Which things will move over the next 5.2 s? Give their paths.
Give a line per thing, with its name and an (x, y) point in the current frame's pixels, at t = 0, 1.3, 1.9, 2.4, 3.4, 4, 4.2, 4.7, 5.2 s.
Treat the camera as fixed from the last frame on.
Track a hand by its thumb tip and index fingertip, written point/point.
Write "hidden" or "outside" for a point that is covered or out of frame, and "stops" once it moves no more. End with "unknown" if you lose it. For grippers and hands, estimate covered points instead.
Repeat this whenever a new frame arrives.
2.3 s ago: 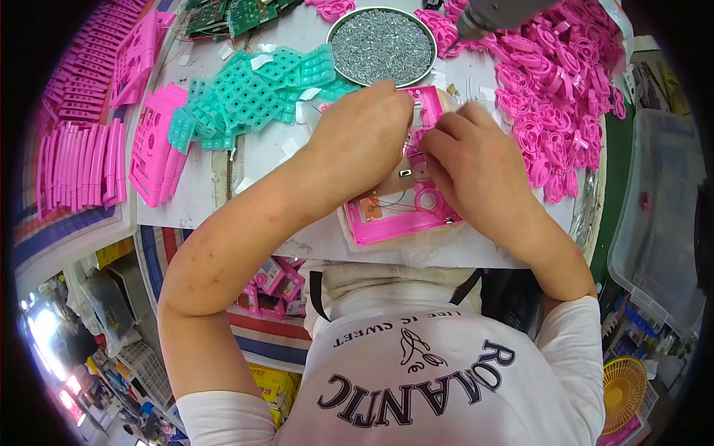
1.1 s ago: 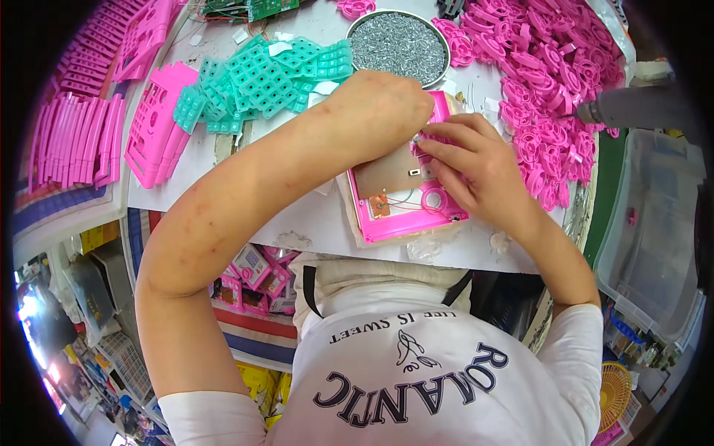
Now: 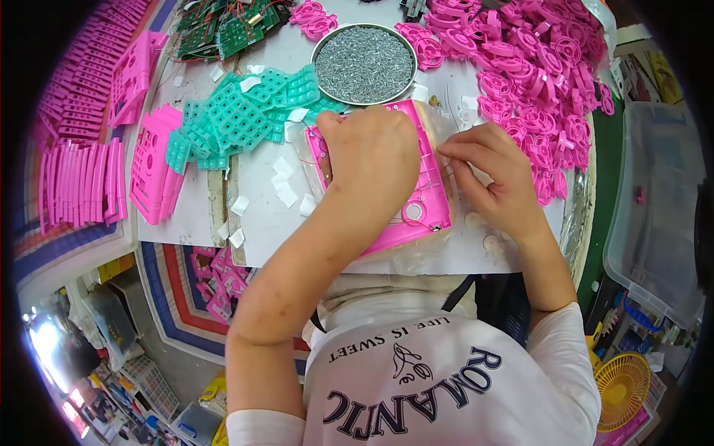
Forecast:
black plastic mechanism: hidden hidden hidden hidden hidden hidden outside (399, 179) (390, 164)
left hand: (402, 143)/(388, 143) (340, 156)/(336, 136) (328, 207)/(326, 181) (355, 157)/(351, 147) (346, 166)/(346, 156) (345, 161)/(339, 153) (336, 161)/(334, 152) stops
right hand: (456, 164)/(447, 151) (407, 181)/(399, 158) (336, 135)/(330, 117) (374, 152)/(365, 133) (402, 166)/(357, 150) outside outside (393, 151)/(407, 136) (404, 145)/(385, 112)

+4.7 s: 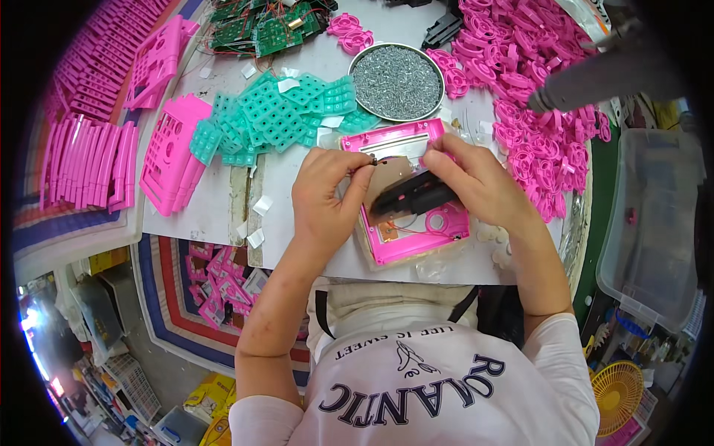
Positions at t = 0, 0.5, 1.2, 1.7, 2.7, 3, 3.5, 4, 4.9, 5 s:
black plastic mechanism: (415, 194) (408, 178) (403, 171) (405, 175) (404, 184) (402, 185) (405, 171) (416, 165) stops
gray electric screwdriver: (597, 78) (597, 78) (597, 78) (597, 78) (597, 78) (597, 78) (597, 78) (597, 78) (603, 121) (606, 178)
left hand: (365, 170)/(365, 163) (368, 173)/(367, 166) (384, 162)/(383, 155) (386, 170)/(392, 159) (388, 180)/(383, 171) (386, 185)/(376, 183) (381, 109)/(372, 107) (401, 79)/(386, 75) (414, 131)/(405, 126) (415, 178)/(412, 174)
right hand: (425, 166)/(433, 154) (432, 161)/(419, 130) (430, 176)/(421, 151) (427, 180)/(415, 156) (436, 199)/(412, 178) (437, 200)/(415, 179) (435, 183)/(405, 141) (611, 47)/(599, 18) (579, 119)/(548, 51) (602, 197)/(587, 115)

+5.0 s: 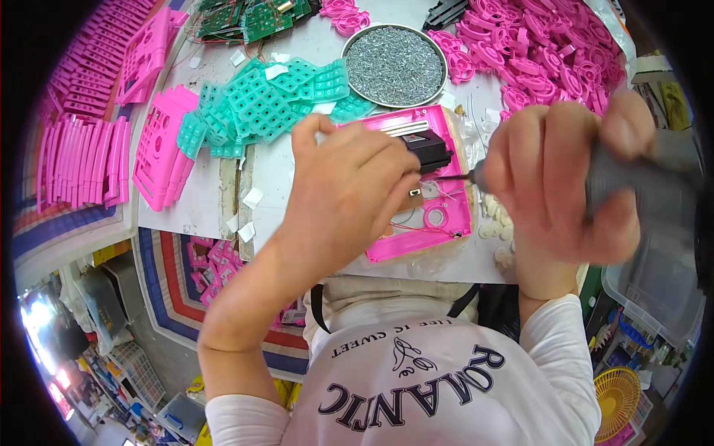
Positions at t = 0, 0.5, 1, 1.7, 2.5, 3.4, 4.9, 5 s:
black plastic mechanism: (424, 152) (424, 152) (396, 164) (393, 167) (385, 130) (382, 139) (416, 131) (416, 131)
gray electric screwdriver: (625, 184) (610, 210) (587, 147) (567, 136) (613, 11) (613, 11) (644, 148) (634, 127)
left hand: (407, 171)/(404, 167) (408, 196)/(398, 182) (386, 191)/(375, 152) (389, 194)/(379, 159) (385, 189)/(351, 135) (387, 189)/(363, 141) (423, 161)/(416, 158) (421, 160)/(418, 150)
right hand: (623, 215)/(614, 112) (554, 276)/(544, 143) (459, 154)/(439, 71) (401, 196)/(379, 92) (395, 103)/(405, 102) (421, 146)/(380, 113) (630, 179)/(568, 96) (626, 165)/(571, 94)

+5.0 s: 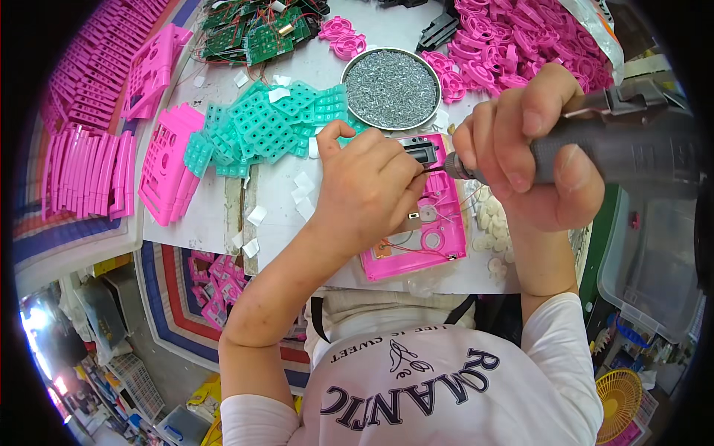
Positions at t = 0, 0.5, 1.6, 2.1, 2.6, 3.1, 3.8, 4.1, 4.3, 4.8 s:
gray electric screwdriver: (608, 145) (537, 79) (583, 35) stops
pink plastic wheel: hidden hidden (509, 124) (428, 255) (431, 209) (423, 212) (433, 210) stops
pink panel with keypad holes: (166, 164) (166, 164) (166, 164) (166, 164) (166, 164) (178, 156) (131, 188) (128, 193) (170, 202) (377, 176)
white printed faceplate: hidden hidden hidden hidden hidden hidden hidden (616, 93) (606, 88) (674, 168)
left hand: (419, 179)/(417, 170) (407, 172)/(403, 151) (312, 306)/(298, 252) (415, 262)/(416, 228) (419, 279)/(423, 229) (186, 187)/(153, 129) (145, 239)/(177, 181) (148, 211)/(149, 180) (168, 214)/(141, 182) (296, 186)/(308, 137)
right hand: (596, 181)/(545, 122) (449, 90)/(456, 95) (504, 143)/(517, 133) (437, 241)/(442, 228) (437, 197)/(441, 190) (434, 197)/(440, 191) (605, 124)/(606, 122) (608, 112)/(607, 109) (610, 105)/(612, 102) (651, 229)/(656, 208)

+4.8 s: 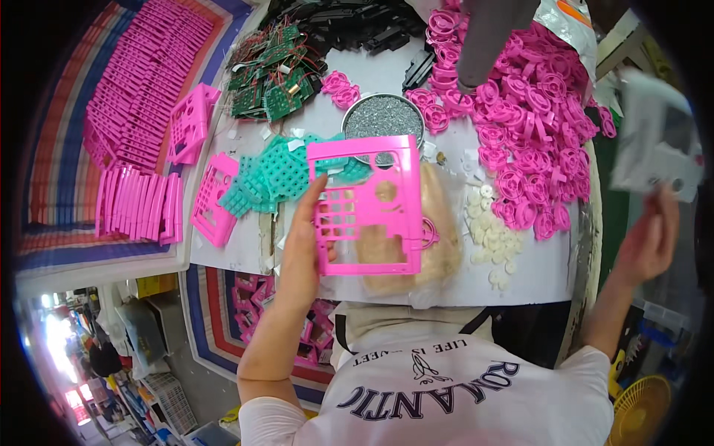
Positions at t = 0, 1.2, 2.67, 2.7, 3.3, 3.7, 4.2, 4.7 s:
pink panel with keypad holes: (367, 205) (336, 234) (366, 239) (366, 240) (355, 247) (338, 228) (334, 242) (346, 235)
white printed faceplate: (658, 136) (359, 234) (358, 265) (357, 266) (347, 271) (329, 251) (328, 261) (339, 250)
left hand: (301, 217)/(316, 180) (326, 243)/(296, 210) (364, 286)/(312, 234) (364, 287)/(312, 234) (352, 291)/(298, 247) (302, 258)/(273, 228) (263, 240)/(287, 221) (273, 199)/(303, 207)
right hand: (652, 212)/(654, 188) (376, 277)/(379, 201) (379, 261)/(364, 221) (378, 265)/(364, 222) (369, 275)/(356, 240) (381, 294)/(370, 246) (397, 306)/(379, 251) (404, 292)/(393, 246)

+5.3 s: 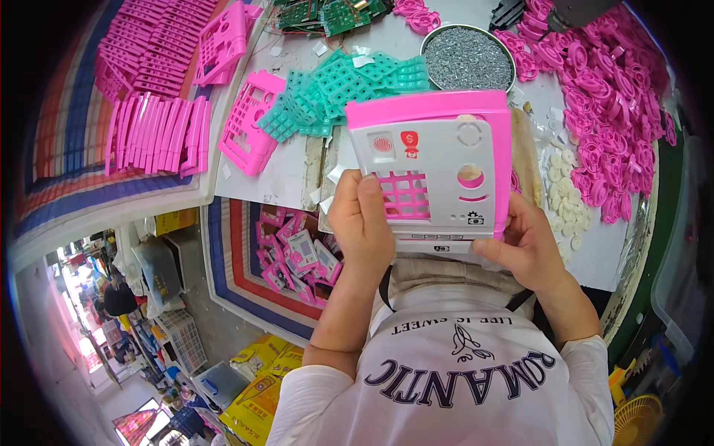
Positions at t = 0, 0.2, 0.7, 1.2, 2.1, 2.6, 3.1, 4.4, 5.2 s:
pink panel with keypad holes: (432, 171) (428, 187) (423, 199) (418, 210) (404, 174) (420, 175) (409, 165) (460, 153) (482, 179)
white printed faceplate: (427, 185) (421, 219) (411, 236) (403, 227) (390, 209) (400, 202) (397, 202) (450, 168) (475, 145)
left hand: (366, 179)/(379, 182) (363, 211)/(374, 188) (349, 219)/(363, 186) (470, 242)/(319, 161) (317, 166)/(312, 138) (474, 274)/(331, 156) (309, 183)/(330, 144) (376, 202)/(386, 220) (440, 158)/(433, 110)
right hand: (474, 248)/(467, 193) (482, 251)/(486, 179) (473, 257)/(475, 186) (463, 262)/(454, 210) (458, 284)/(454, 207) (465, 282)/(458, 216) (482, 265)/(464, 214) (513, 239)/(487, 216) (518, 203)/(519, 152)

